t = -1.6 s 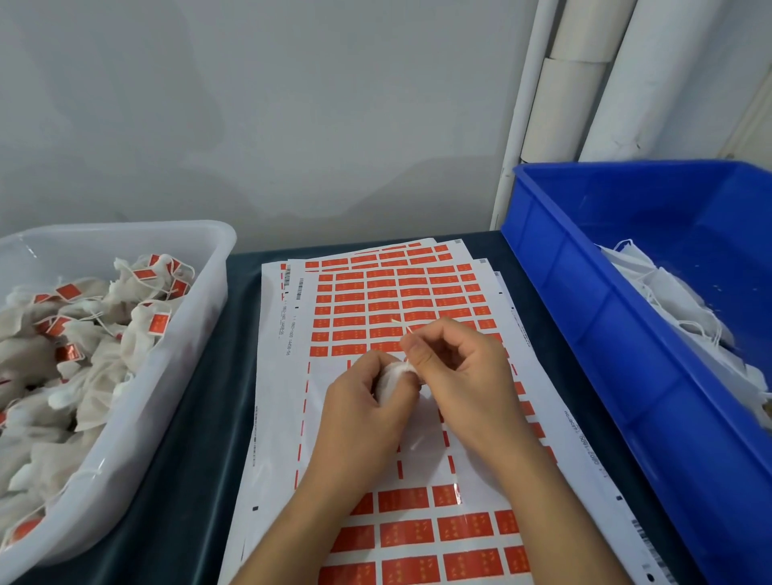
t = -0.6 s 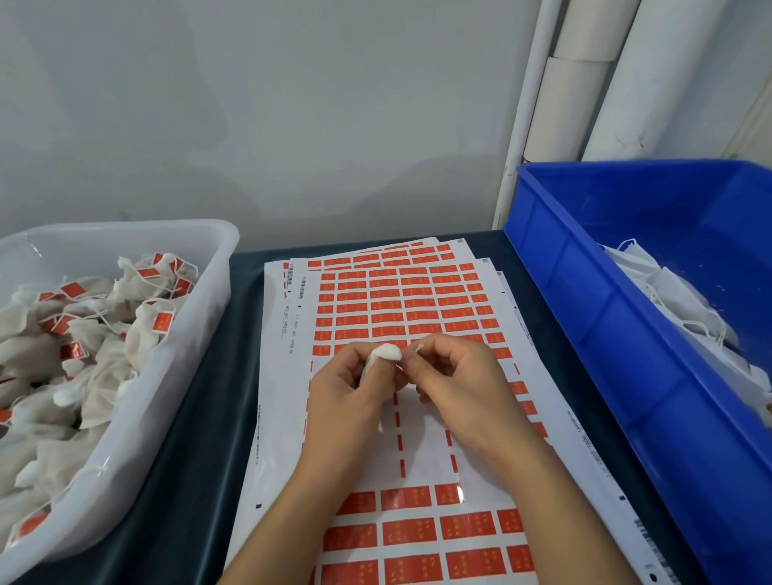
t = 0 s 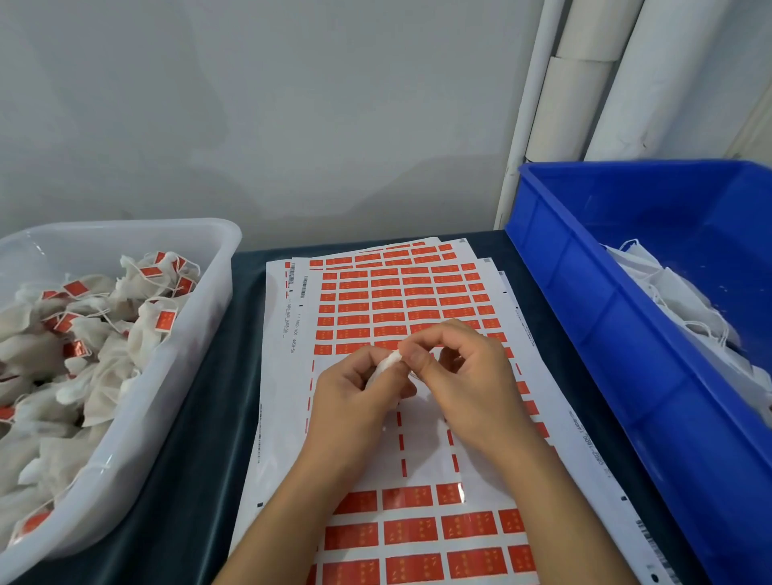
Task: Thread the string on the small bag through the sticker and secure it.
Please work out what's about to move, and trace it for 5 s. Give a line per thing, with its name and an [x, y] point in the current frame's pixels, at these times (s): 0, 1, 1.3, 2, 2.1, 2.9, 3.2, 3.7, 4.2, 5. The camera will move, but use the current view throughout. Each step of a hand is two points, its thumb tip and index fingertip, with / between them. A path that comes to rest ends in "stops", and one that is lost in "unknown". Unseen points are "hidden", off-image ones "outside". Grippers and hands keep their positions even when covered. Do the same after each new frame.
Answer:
small white drawstring bag: [386, 365] [380, 357] [383, 357] [386, 355] [386, 355] [409, 368] [424, 370] [433, 371] [403, 414] [394, 408]
left hand: [405, 352]/[417, 369] [390, 353]/[405, 360] [389, 352]/[409, 359] [394, 350]/[412, 362] [394, 348]/[412, 363] [407, 346]/[423, 358] [421, 353]/[442, 366] [430, 361]/[456, 372] [409, 353]/[423, 364] [396, 347]/[415, 361]
right hand: [403, 345]/[402, 347] [394, 366]/[391, 346] [396, 364]/[396, 346] [393, 364]/[396, 350] [394, 360]/[397, 350] [439, 334]/[449, 329] [454, 327]/[466, 330] [466, 327]/[474, 329] [454, 336]/[465, 323] [412, 342]/[456, 324]

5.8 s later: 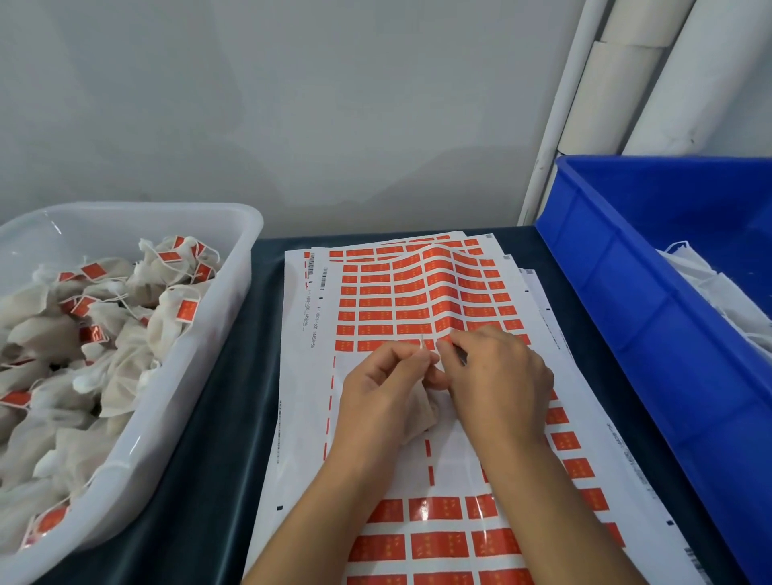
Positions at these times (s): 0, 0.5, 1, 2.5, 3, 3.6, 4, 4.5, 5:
red sticker label: [448, 343] [448, 343] [448, 343] [448, 343] [448, 343] [442, 341] [442, 335] [442, 326] [489, 293]
left hand: [425, 348]/[444, 360] [422, 345]/[440, 360] [421, 346]/[440, 359] [419, 347]/[439, 360] [420, 348]/[439, 362] [419, 349]/[439, 360] [414, 350]/[436, 362] [412, 348]/[433, 361] [401, 340]/[427, 350]
right hand: [436, 343]/[455, 334] [447, 334]/[461, 329] [451, 323]/[469, 319] [454, 323]/[467, 323] [440, 341]/[459, 327] [435, 346]/[450, 329] [430, 343]/[444, 327] [448, 320]/[453, 315] [507, 290]/[530, 272]

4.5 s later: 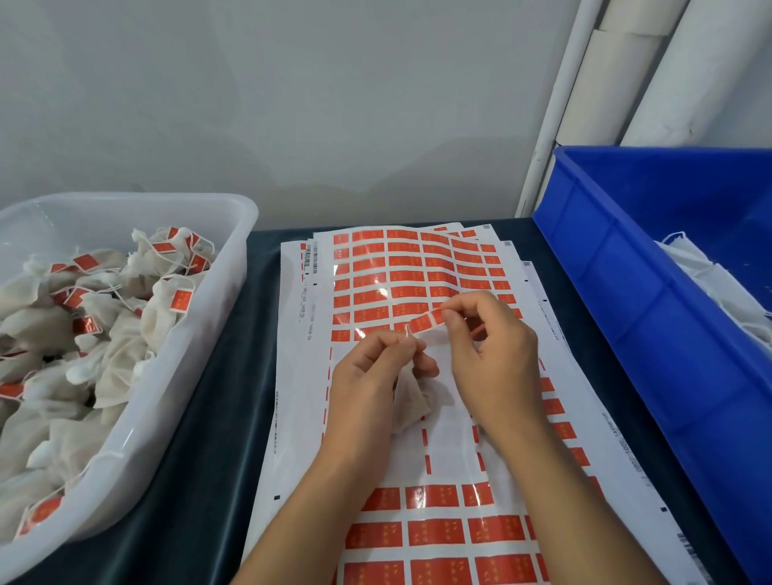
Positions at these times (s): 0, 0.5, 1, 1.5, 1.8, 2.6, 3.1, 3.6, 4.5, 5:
small white drawstring bag: [409, 400] [408, 400] [412, 403] [411, 405] [411, 405] [417, 413] [417, 414] [418, 411] [407, 412] [414, 408]
red sticker label: [439, 316] [486, 283] [459, 297] [429, 316] [442, 306] [424, 320] [424, 321] [420, 321] [403, 328] [417, 328]
left hand: [409, 338]/[430, 351] [398, 330]/[424, 340] [397, 330]/[425, 340] [395, 329]/[421, 336] [389, 324]/[414, 330] [408, 327]/[432, 332] [406, 327]/[431, 330] [404, 328]/[426, 330] [389, 326]/[410, 337] [401, 329]/[420, 335]
right hand: [445, 310]/[450, 306] [504, 279]/[528, 261] [470, 302]/[463, 295] [444, 320]/[435, 319] [449, 317]/[439, 291] [429, 326]/[427, 325] [425, 327]/[425, 328] [424, 326]/[430, 328] [426, 325]/[419, 310] [422, 327]/[421, 330]

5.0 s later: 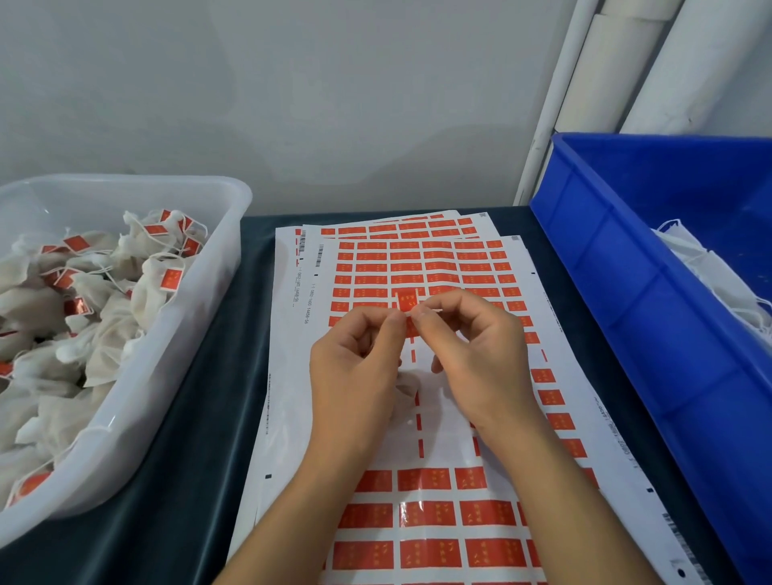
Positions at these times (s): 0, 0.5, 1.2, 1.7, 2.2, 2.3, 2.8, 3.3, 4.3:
small white drawstring bag: [405, 390] [375, 349] hidden hidden hidden hidden [367, 388] stops
red sticker label: [409, 309] [426, 312] [416, 321] [423, 324] [413, 329] [411, 330] [413, 333] stops
left hand: [393, 312]/[412, 318] [414, 319]/[412, 311] [418, 320]/[411, 292] [422, 326]/[415, 307] [406, 315]/[410, 315] [402, 315]/[408, 315] [397, 317]/[408, 327] stops
right hand: [415, 309]/[413, 312] [430, 307]/[425, 314] [428, 311]/[420, 320] [429, 313]/[424, 323] [425, 309]/[421, 310] [423, 309]/[417, 312] [422, 307]/[414, 313] [421, 310]/[415, 316] [419, 317]/[406, 315]

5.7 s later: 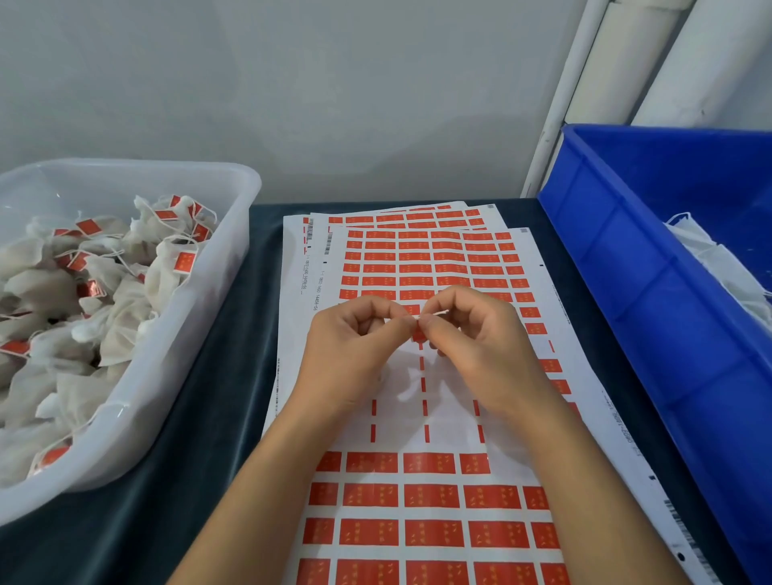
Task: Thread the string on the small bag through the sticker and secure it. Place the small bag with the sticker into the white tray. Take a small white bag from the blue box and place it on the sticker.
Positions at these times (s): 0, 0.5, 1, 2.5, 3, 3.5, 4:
small white drawstring bag: hidden hidden [374, 367] [66, 412] stops
red sticker label: [419, 328] [421, 319] [426, 306] [150, 435] stops
left hand: [410, 316]/[417, 325] [411, 311]/[414, 318] [384, 338]/[373, 342] [419, 330]/[414, 290] [463, 358]/[449, 330] [461, 365]/[448, 339] [459, 364]/[446, 339]
right hand: [422, 317]/[417, 322] [424, 308]/[421, 311] [425, 295]/[426, 299] [421, 279]/[406, 275] [569, 239]/[558, 254] [733, 229]/[739, 220] [756, 254]/[769, 243]

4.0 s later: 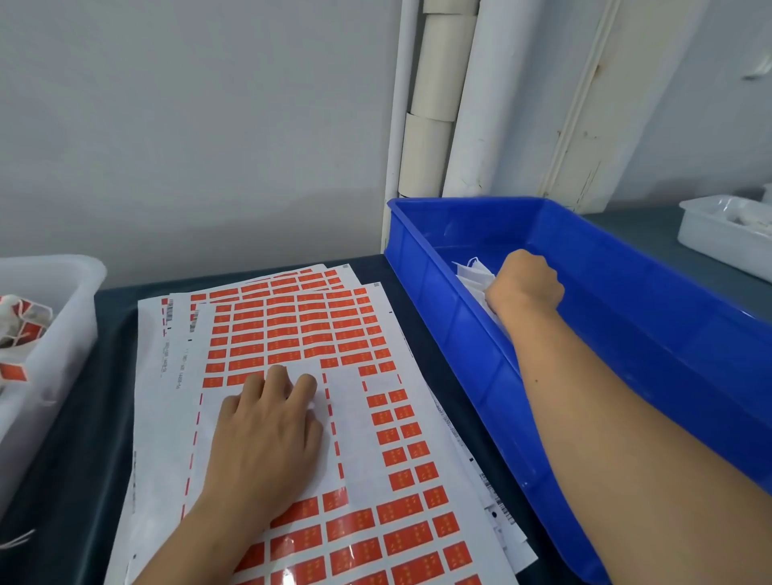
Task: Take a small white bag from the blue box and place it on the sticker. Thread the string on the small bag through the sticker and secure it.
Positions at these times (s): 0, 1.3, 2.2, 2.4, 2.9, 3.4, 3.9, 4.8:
small white drawstring bag: [489, 297] [259, 393] [246, 409] [252, 409] [275, 396] [265, 388] [264, 392] [268, 410]
left hand: [319, 409]/[309, 389] [244, 373]/[249, 388] [250, 374]/[257, 379] [257, 376]/[264, 380] [279, 382]/[286, 405] [256, 375]/[265, 404] [256, 373]/[268, 396] [271, 394]/[288, 409]
right hand: [509, 285]/[512, 277] [271, 360]/[268, 352] [284, 371]/[278, 370] [296, 365]/[288, 367] [343, 343]/[340, 340] [314, 348]/[317, 332] [285, 372]/[279, 361] [298, 356]/[294, 347]

